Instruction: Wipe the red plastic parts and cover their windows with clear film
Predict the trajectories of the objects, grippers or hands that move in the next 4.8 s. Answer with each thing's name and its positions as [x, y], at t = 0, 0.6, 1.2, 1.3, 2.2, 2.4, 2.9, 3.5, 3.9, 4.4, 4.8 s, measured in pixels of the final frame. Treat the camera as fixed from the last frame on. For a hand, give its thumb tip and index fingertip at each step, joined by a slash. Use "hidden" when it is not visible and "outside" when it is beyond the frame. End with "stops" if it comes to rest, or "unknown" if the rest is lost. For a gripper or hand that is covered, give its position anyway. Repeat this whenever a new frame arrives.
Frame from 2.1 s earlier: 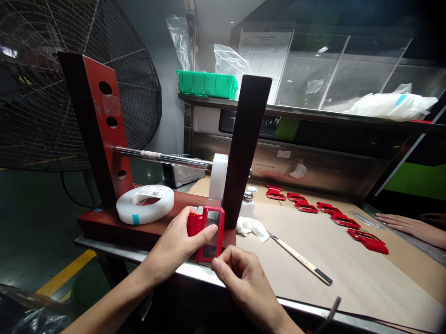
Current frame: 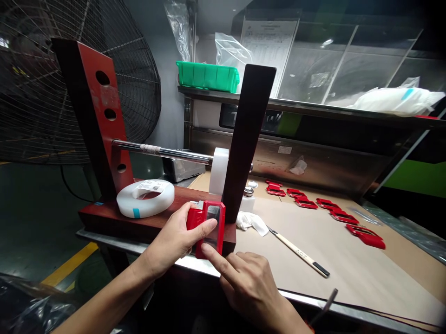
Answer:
red plastic part with window: [208, 227] [207, 227] [208, 226] [208, 227] [205, 230] [205, 231] [199, 235] [205, 244] [208, 247] [220, 264] [216, 245]
cream utility knife: [299, 252] [296, 249] [297, 220] [287, 219] [234, 208] [232, 207] [258, 217] [274, 250] [275, 254] [277, 255] [279, 256]
left hand: [219, 218]/[207, 216] [219, 216]/[207, 218] [214, 203]/[202, 221] [214, 203]/[202, 221] [210, 204]/[202, 220] [211, 205]/[202, 219] [203, 210]/[192, 228] [219, 218]/[201, 232] [224, 227]/[200, 234] [226, 248]/[207, 258] [201, 227]/[198, 211]
right hand: [226, 265]/[204, 246] [290, 239]/[295, 246] [292, 222]/[287, 219] [283, 222]/[274, 213] [241, 209]/[237, 211] [240, 207]/[233, 211] [259, 217]/[259, 220] [266, 246]/[267, 245] [264, 235]/[265, 241] [240, 235]/[240, 254] [232, 255]/[232, 261]

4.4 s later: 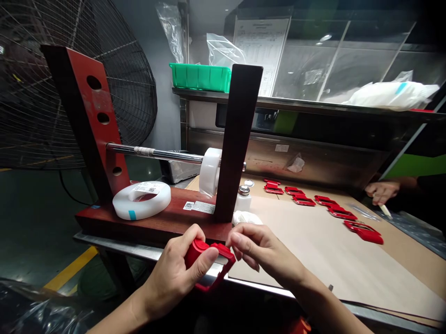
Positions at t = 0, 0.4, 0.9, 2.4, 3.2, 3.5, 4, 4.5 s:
red plastic part with window: [211, 263] [207, 245] [192, 225] [188, 220] [201, 221] stops
left hand: [217, 248]/[200, 258] [190, 227]/[190, 211] [190, 209]/[185, 200] [181, 208]/[180, 202] [206, 212]/[190, 206] [205, 215]/[187, 207] stops
right hand: [230, 234]/[232, 252] [222, 254]/[223, 260] [204, 230]/[203, 234] [208, 210]/[214, 223] [208, 246]/[215, 264] [206, 248]/[215, 265] [206, 246]/[214, 264] [220, 239]/[223, 255]

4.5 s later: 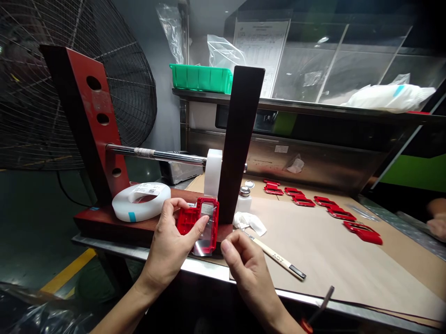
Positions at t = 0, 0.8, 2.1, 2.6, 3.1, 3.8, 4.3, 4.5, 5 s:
red plastic part with window: [200, 224] [199, 226] [196, 226] [196, 225] [196, 225] [192, 226] [191, 227] [187, 230] [194, 251]
cream utility knife: [276, 257] [276, 257] [276, 257] [272, 252] [266, 226] [235, 206] [234, 207] [257, 219] [270, 250]
left hand: [206, 216]/[186, 209] [192, 211]/[188, 213] [188, 206]/[185, 203] [193, 201]/[191, 212] [206, 204]/[187, 213] [201, 206]/[184, 215] [200, 207]/[183, 217] [196, 210]/[177, 221] [182, 209]/[188, 228]
right hand: [222, 241]/[225, 257] [211, 261]/[197, 249] [227, 242]/[210, 203] [270, 247]/[273, 252] [265, 229]/[260, 226] [238, 205]/[232, 207] [241, 207]/[231, 208] [253, 217]/[249, 218] [268, 248]/[265, 247]

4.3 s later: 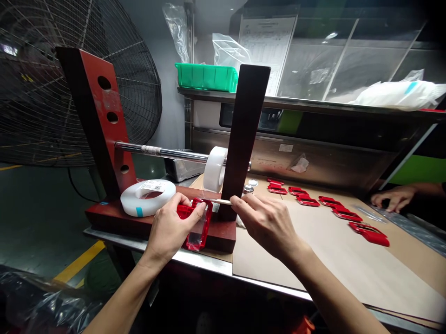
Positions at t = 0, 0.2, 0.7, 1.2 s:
red plastic part with window: [196, 223] [192, 226] [199, 246] [209, 257]
cream utility knife: [238, 204] [260, 216] [273, 248] [273, 248]
left hand: [205, 204]/[188, 212] [201, 206]/[183, 216] [188, 205]/[193, 223] [203, 211]/[204, 234]
right hand: [246, 204]/[236, 205] [256, 215]/[252, 215] [271, 246]/[268, 244] [253, 252]/[230, 236]

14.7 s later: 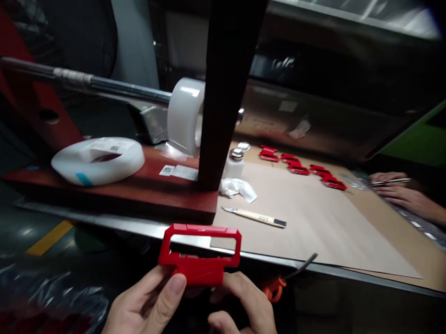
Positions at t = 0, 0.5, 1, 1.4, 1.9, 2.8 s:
right hand: outside/[199, 297] outside unknown

